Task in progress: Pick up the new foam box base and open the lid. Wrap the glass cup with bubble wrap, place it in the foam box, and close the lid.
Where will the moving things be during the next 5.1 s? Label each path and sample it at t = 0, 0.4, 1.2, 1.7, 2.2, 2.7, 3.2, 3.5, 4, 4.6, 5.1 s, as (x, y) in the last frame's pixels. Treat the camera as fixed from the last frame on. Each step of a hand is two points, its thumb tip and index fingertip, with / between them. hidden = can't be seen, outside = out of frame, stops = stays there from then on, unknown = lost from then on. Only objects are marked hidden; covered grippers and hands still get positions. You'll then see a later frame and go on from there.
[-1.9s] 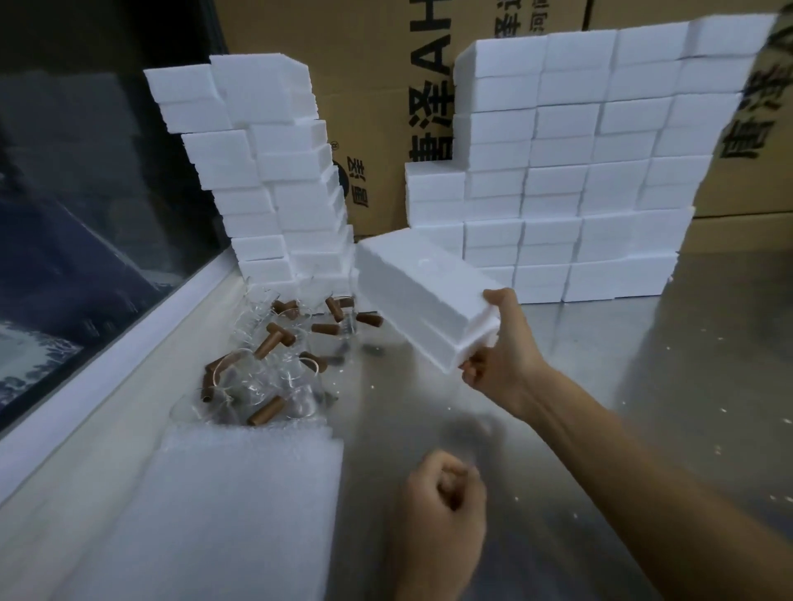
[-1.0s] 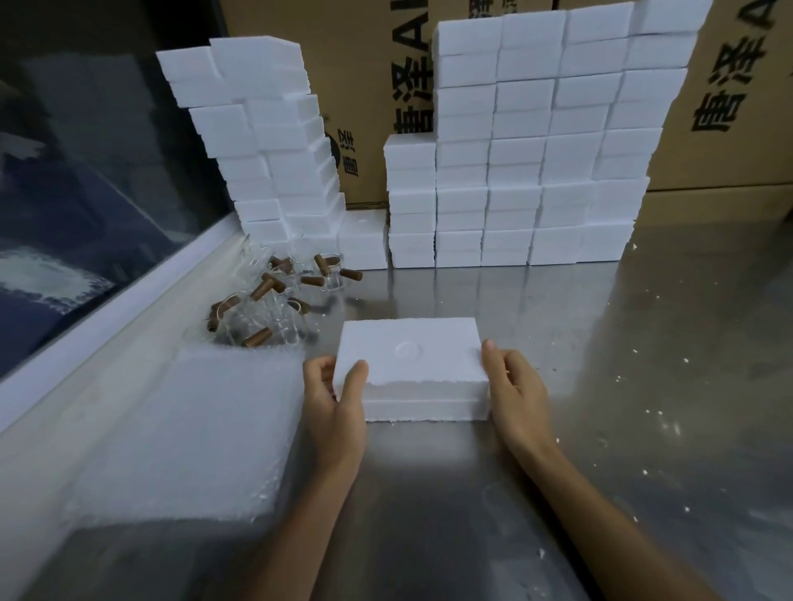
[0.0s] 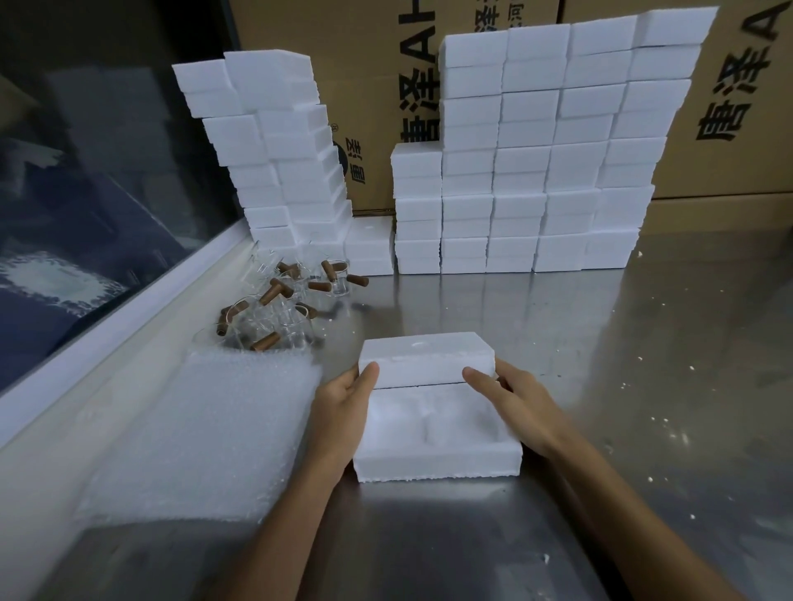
white foam box lid: (425, 358) (421, 352) (396, 357) stops
glass cup with wooden handle: (287, 332) (287, 332) (287, 332) (287, 332) (284, 336) (310, 302) (436, 376) (405, 366) (397, 367) (419, 359) (440, 358)
left hand: (374, 366)/(382, 395) (370, 356)/(362, 388) (383, 378)/(379, 357) (383, 383)/(382, 367) (378, 378)/(366, 383) (383, 378)/(380, 370) (412, 400)/(396, 333) (429, 406)/(389, 323) (408, 395)/(377, 331) (365, 371)/(354, 338) (271, 380)/(258, 389)
right hand: (467, 369)/(460, 367) (466, 356)/(499, 394) (458, 362)/(476, 365) (390, 332)/(390, 326) (296, 342)/(289, 326) (304, 312)/(322, 319) (417, 358)/(457, 387) (406, 361)/(427, 351) (410, 361)/(414, 335) (418, 387)/(433, 329) (442, 385)/(456, 336)

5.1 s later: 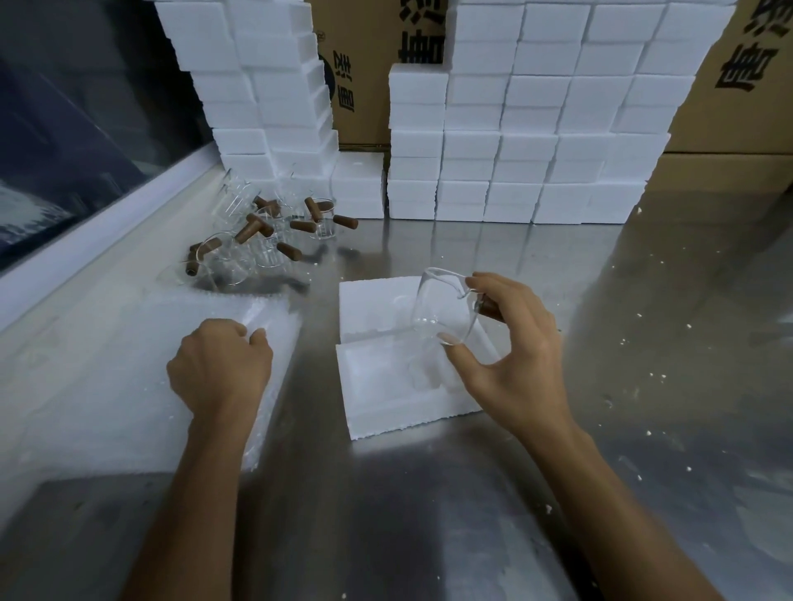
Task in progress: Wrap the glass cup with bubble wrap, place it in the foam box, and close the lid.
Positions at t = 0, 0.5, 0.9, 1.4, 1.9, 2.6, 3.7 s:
glass cup with wooden handle: (449, 306) (457, 299) (470, 293) (475, 290) (474, 292) (496, 281) (483, 320)
bubble wrap bag: (180, 378) (234, 340) (341, 270) (377, 274) (395, 286) (348, 275) (412, 277)
left hand: (252, 325)/(238, 335) (306, 286)/(303, 276) (373, 317)/(375, 312) (355, 320)/(359, 302) (374, 309)/(370, 306) (384, 308)/(369, 344) (414, 327)/(452, 255)
right hand: (447, 335)/(467, 282) (449, 330)/(485, 287) (459, 321)/(499, 282) (463, 317)/(504, 281) (459, 322)/(501, 288) (452, 322)/(506, 312) (497, 288)/(461, 282)

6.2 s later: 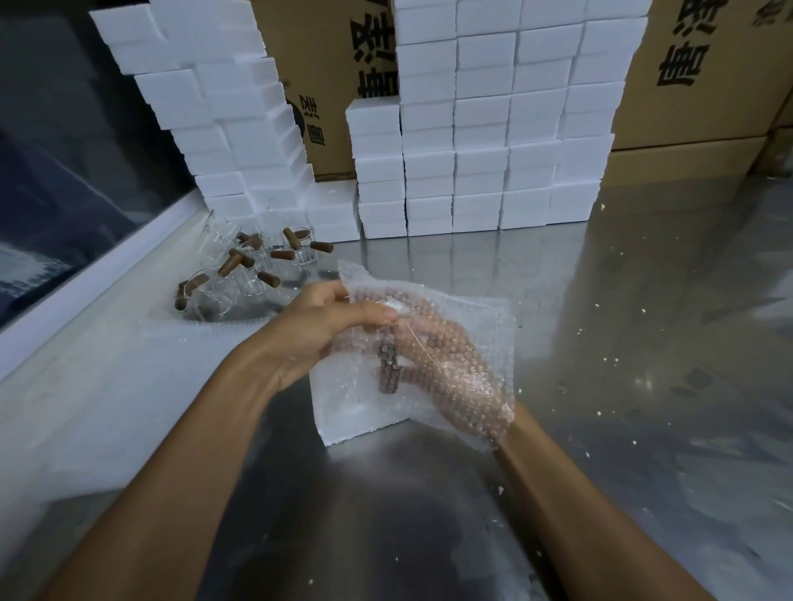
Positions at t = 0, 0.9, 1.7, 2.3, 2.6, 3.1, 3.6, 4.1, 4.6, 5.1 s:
glass cup with wooden handle: (389, 332) (354, 299) (408, 342) (377, 351) (351, 351) (348, 357) (391, 352) (379, 355) (368, 348) (352, 342)
bubble wrap bag: (428, 353) (387, 254) (445, 283) (412, 292) (363, 291) (345, 322) (373, 331) (376, 343) (372, 343) (359, 333)
left hand: (408, 322)/(387, 298) (347, 274)/(352, 259) (412, 348)/(404, 303) (394, 333)/(382, 302) (355, 336)/(342, 301) (348, 333)/(347, 290) (346, 334)/(335, 297) (347, 336)/(346, 313) (372, 352)/(357, 381) (363, 336)/(337, 305)
right hand: (516, 399)/(482, 403) (415, 293)/(419, 290) (467, 276)/(471, 292) (434, 277)/(445, 295) (430, 284)/(457, 262) (365, 340)/(378, 344) (415, 305)/(424, 341) (387, 329)/(400, 341) (385, 326)/(391, 328) (395, 314)/(387, 314)

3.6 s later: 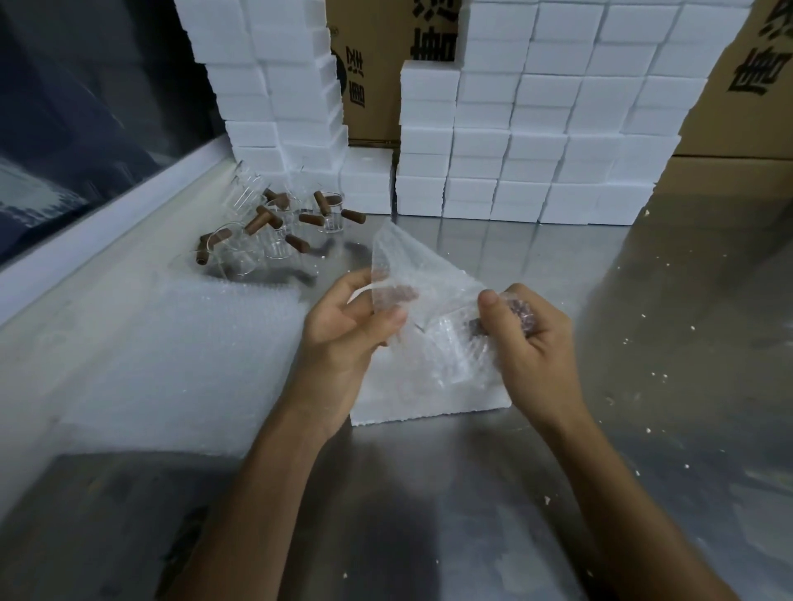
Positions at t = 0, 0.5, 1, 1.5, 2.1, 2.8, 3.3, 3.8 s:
glass cup with wooden handle: (452, 341) (441, 344) (429, 334) (414, 325) (406, 340) (426, 346) (437, 335) (432, 363)
bubble wrap bag: (436, 316) (437, 329) (435, 329) (422, 316) (406, 337) (427, 344) (440, 335) (437, 362)
left hand: (410, 315)/(394, 273) (401, 317)/(409, 292) (435, 339)/(412, 368) (433, 321)/(401, 283) (456, 364)/(411, 298) (396, 302)/(428, 324) (415, 316)/(426, 298) (412, 371)/(423, 309)
right hand: (485, 293)/(493, 334) (454, 316)/(465, 330) (450, 312)/(456, 315) (463, 300)/(451, 299) (399, 341)/(439, 372) (423, 387)/(438, 338) (451, 341)/(428, 335) (450, 388)/(419, 361)

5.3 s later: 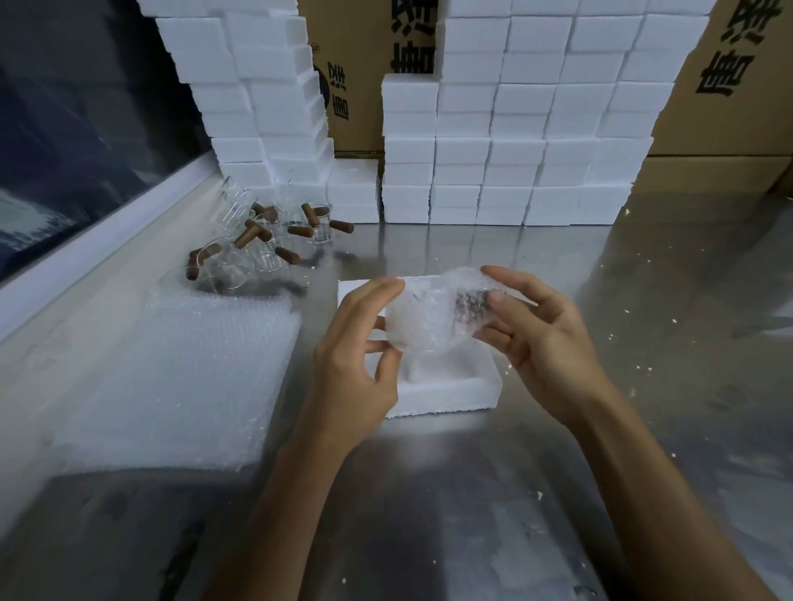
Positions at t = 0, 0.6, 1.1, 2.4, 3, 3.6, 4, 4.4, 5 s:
white foam box lid: (378, 292) (378, 292) (378, 292) (378, 292) (378, 292) (421, 278) (433, 327) (433, 341) (432, 347)
glass cup with wooden handle: (428, 316) (429, 328) (417, 325) (390, 344) (394, 348) (398, 348) hidden hidden hidden
bubble wrap bag: (436, 313) (437, 327) (424, 325) (400, 343) (403, 346) (405, 347) hidden hidden hidden
left hand: (403, 349)/(399, 283) (446, 357)/(407, 283) (426, 362)/(393, 294) (406, 366)/(379, 307) (397, 347)/(378, 304) (338, 311)/(345, 282) (334, 305)/(347, 328) (348, 325)/(332, 357) (343, 349)/(332, 367)
right hand: (488, 297)/(482, 276) (491, 316)/(489, 296) (475, 322)/(487, 298) (447, 360)/(449, 330) (457, 342)/(469, 315) (523, 304)/(513, 277) (529, 307)/(510, 297) (518, 317)/(502, 311) (503, 330)/(494, 320)

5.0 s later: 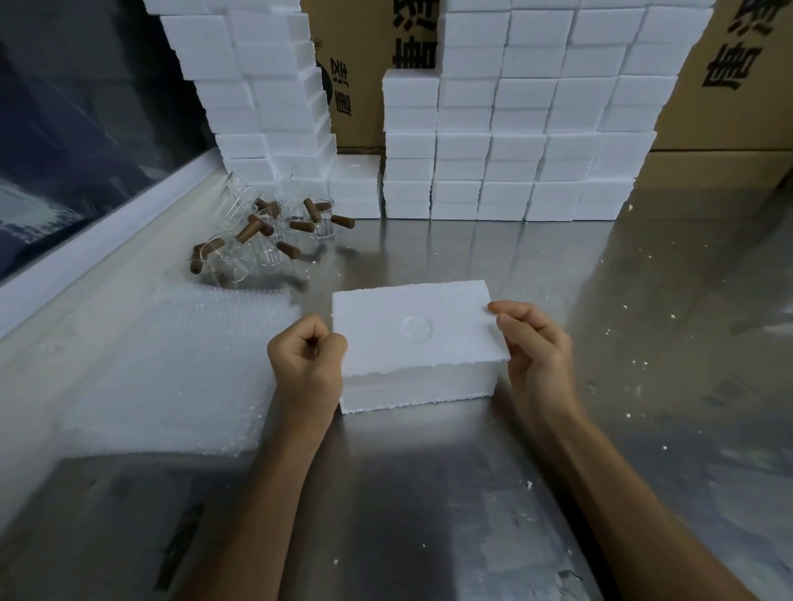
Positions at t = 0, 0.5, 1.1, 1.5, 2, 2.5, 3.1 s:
white foam box lid: (418, 335) (416, 333) (414, 334) (413, 337) (413, 337) (403, 335) (402, 304)
white foam box base: (419, 393) (420, 392) (412, 392) (412, 397) (414, 395) (400, 394) (393, 359)
left hand: (339, 341)/(327, 358) (339, 335)/(354, 303) (330, 312)/(347, 295) (376, 391)/(348, 302) (361, 396)/(348, 301) (357, 389)/(344, 305) (410, 309)/(342, 299)
right hand: (496, 323)/(487, 313) (482, 341)/(469, 304) (434, 374)/(462, 299) (437, 382)/(464, 308) (471, 381)/(464, 310) (457, 394)/(460, 327) (420, 382)/(454, 309)

